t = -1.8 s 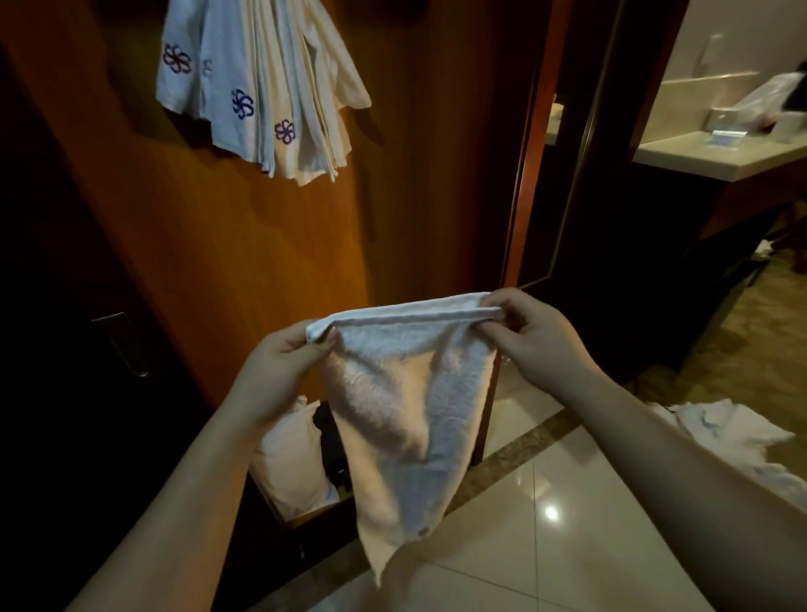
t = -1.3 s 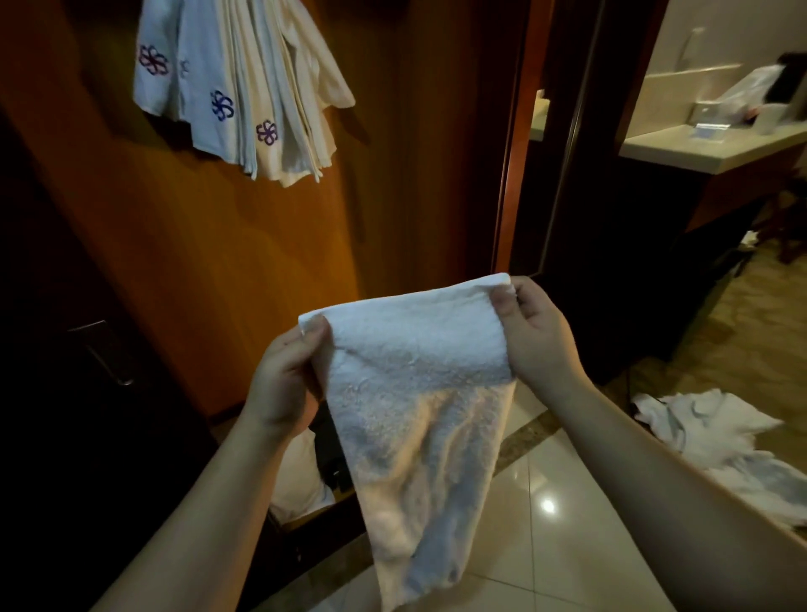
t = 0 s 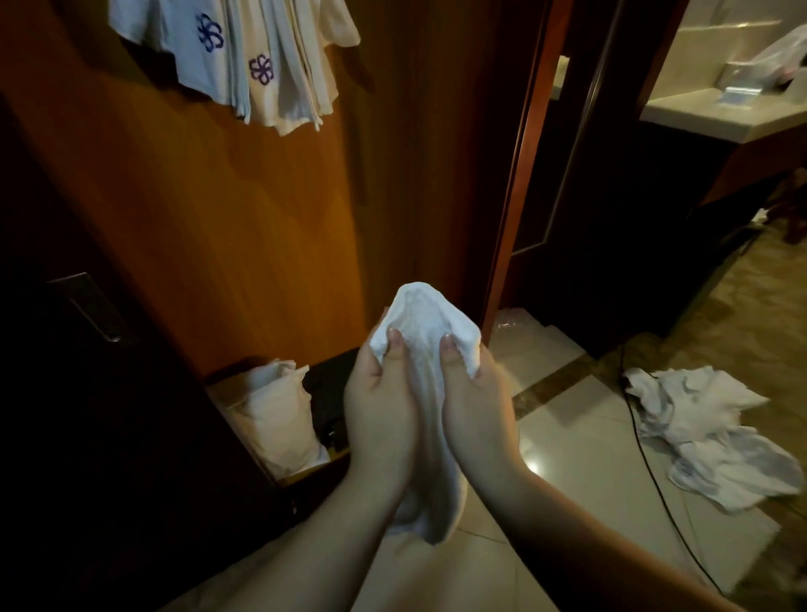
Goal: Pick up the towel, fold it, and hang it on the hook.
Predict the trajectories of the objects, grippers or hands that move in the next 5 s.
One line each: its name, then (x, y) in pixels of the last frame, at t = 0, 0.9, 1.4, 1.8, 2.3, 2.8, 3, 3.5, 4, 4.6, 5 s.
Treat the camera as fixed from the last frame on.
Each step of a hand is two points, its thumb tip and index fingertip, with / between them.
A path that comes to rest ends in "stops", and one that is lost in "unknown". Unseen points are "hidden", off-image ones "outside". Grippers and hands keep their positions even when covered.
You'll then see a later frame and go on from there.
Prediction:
white hand towel: (425, 379) (419, 412) (433, 409) (445, 407) (453, 379) (420, 327) (417, 320) (413, 309) (405, 294) (403, 311) (396, 292)
left hand: (394, 333)/(409, 330) (416, 326)/(431, 325) unknown
right hand: (442, 335)/(435, 332) (407, 327)/(442, 274) unknown

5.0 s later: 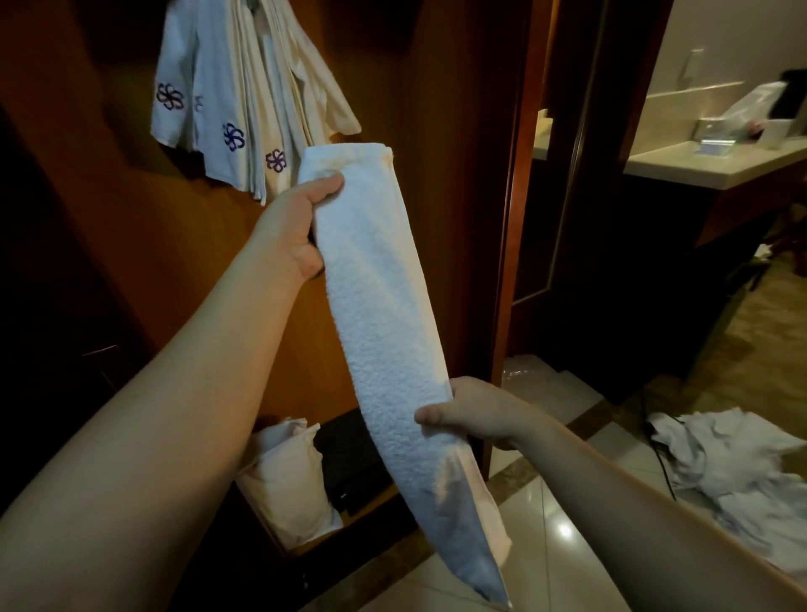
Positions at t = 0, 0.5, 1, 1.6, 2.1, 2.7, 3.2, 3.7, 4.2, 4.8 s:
white hand towel: (393, 353) (393, 355) (415, 407) (442, 290) (433, 285) (426, 304) (432, 292) (447, 290) (465, 281) (417, 278)
left hand: (351, 189)/(339, 192) (355, 185)/(339, 191) (371, 242)/(369, 269) (438, 350)/(423, 323) (423, 335)/(423, 327) (452, 370)/(440, 365) (381, 364)/(379, 352) (376, 406)/(370, 400) (325, 407)/(324, 398) (267, 374)/(267, 350)
right hand: (405, 419)/(413, 413) (425, 431)/(410, 421) (425, 391)/(412, 406) (449, 267)/(459, 280) (439, 259)/(450, 292) (427, 270)/(444, 311) (420, 289)/(429, 297) (457, 270)/(475, 299) (489, 243)/(494, 251) (514, 215)/(491, 211)

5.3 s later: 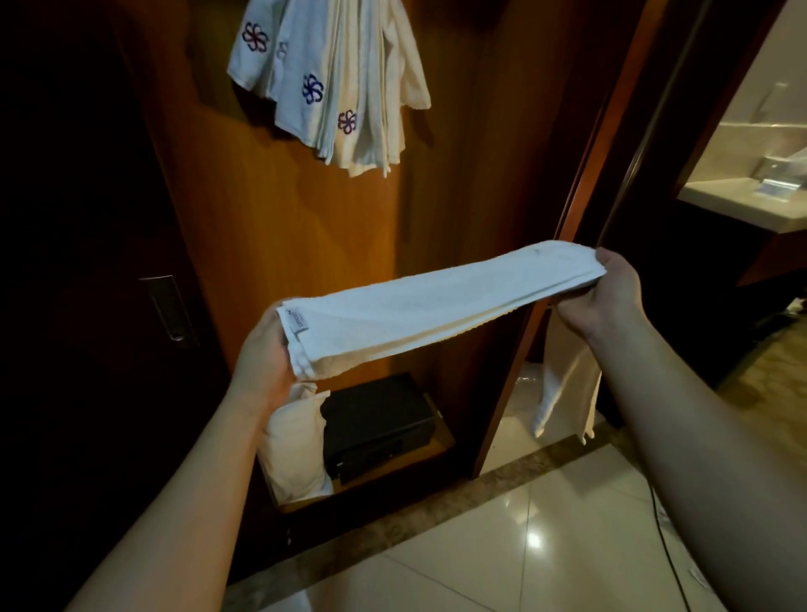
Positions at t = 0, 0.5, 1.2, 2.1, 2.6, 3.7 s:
white hand towel: (485, 288) (487, 294) (481, 214) (438, 64) outside outside
left hand: (297, 312)/(313, 308) (284, 336)/(298, 352) (390, 389)/(372, 370) (348, 80)/(395, 107) outside/(356, 4) outside
right hand: (589, 255)/(562, 247) (582, 266)/(549, 258) (504, 183)/(498, 200) (477, 54)/(478, 103) outside/(473, 33) outside

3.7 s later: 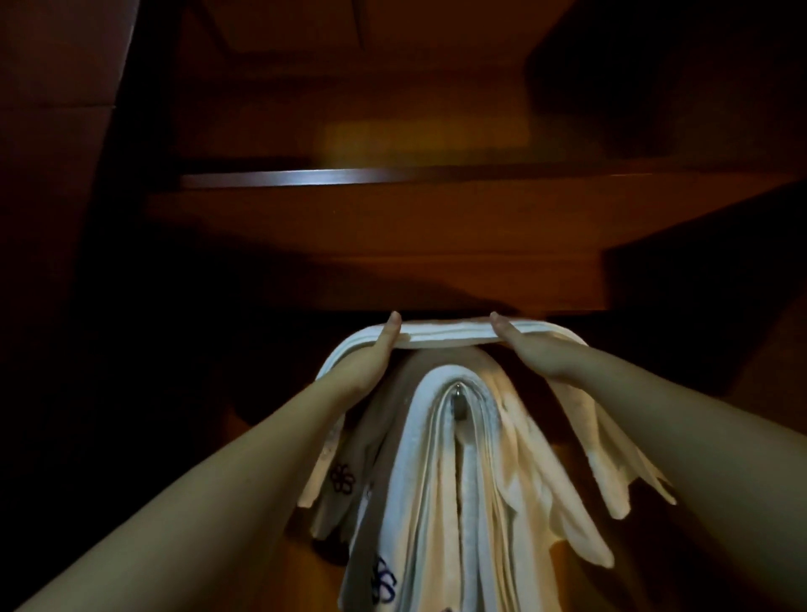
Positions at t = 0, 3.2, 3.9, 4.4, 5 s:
white hand towel: (448, 332) (413, 364) (370, 405) (370, 405) hidden
left hand: (400, 310)/(407, 340) (385, 425)/(398, 433) (352, 589)/(379, 611) unknown
right hand: (490, 309)/(502, 330) (501, 403)/(483, 420) (559, 610)/(577, 592) unknown

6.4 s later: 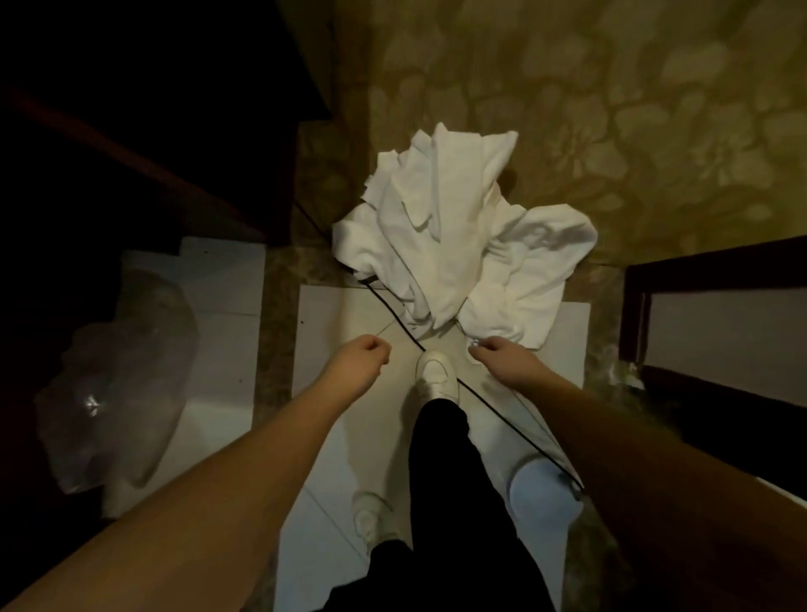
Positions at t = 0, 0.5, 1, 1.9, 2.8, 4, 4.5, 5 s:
white towel with red flower: (456, 215) (456, 215) (467, 220) (450, 281) hidden hidden hidden hidden
left hand: (385, 348)/(390, 359) (432, 293)/(429, 299) (418, 301)/(414, 305) (425, 298)/(430, 294) unknown
right hand: (467, 347)/(476, 346) (434, 275)/(453, 276) (475, 280)/(484, 280) (487, 277)/(472, 253) unknown

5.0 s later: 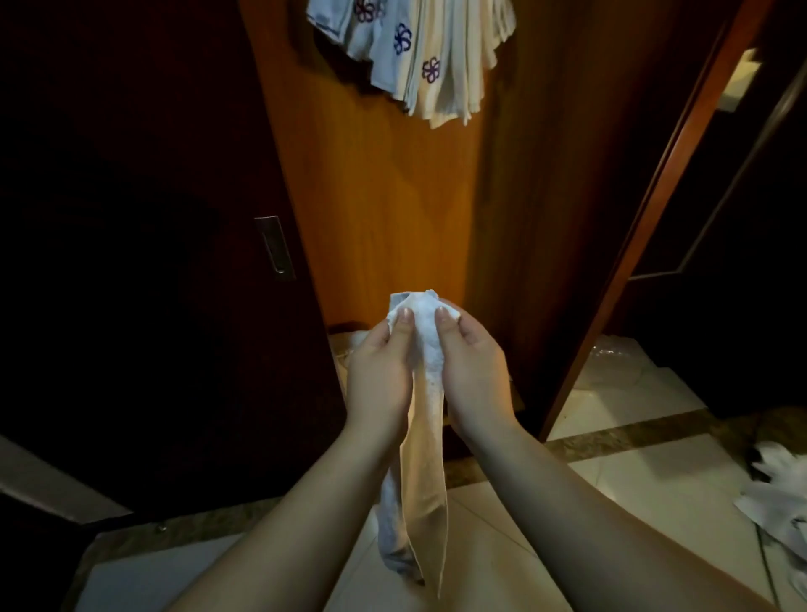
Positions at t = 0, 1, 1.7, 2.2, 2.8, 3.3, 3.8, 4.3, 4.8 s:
white towel with red flower: (420, 429) (482, 386) (484, 369) (473, 343) (468, 334) (462, 366) (422, 363) (421, 380) (410, 413)
left hand: (407, 312)/(431, 313) (413, 322)/(403, 312) (403, 272)/(394, 249) (390, 213)/(413, 223) (408, 202)/(415, 218) (409, 247)/(433, 264) (388, 274)/(401, 284) (375, 302)/(389, 307) (374, 302)/(386, 318)
right hand: (442, 310)/(422, 302) (512, 228)/(486, 237) (578, 220)/(546, 234) (602, 181)/(565, 193) (611, 175)/(568, 188) (537, 291)/(492, 289) (482, 291)/(468, 291) (479, 305)/(466, 289) (429, 347)/(464, 315)

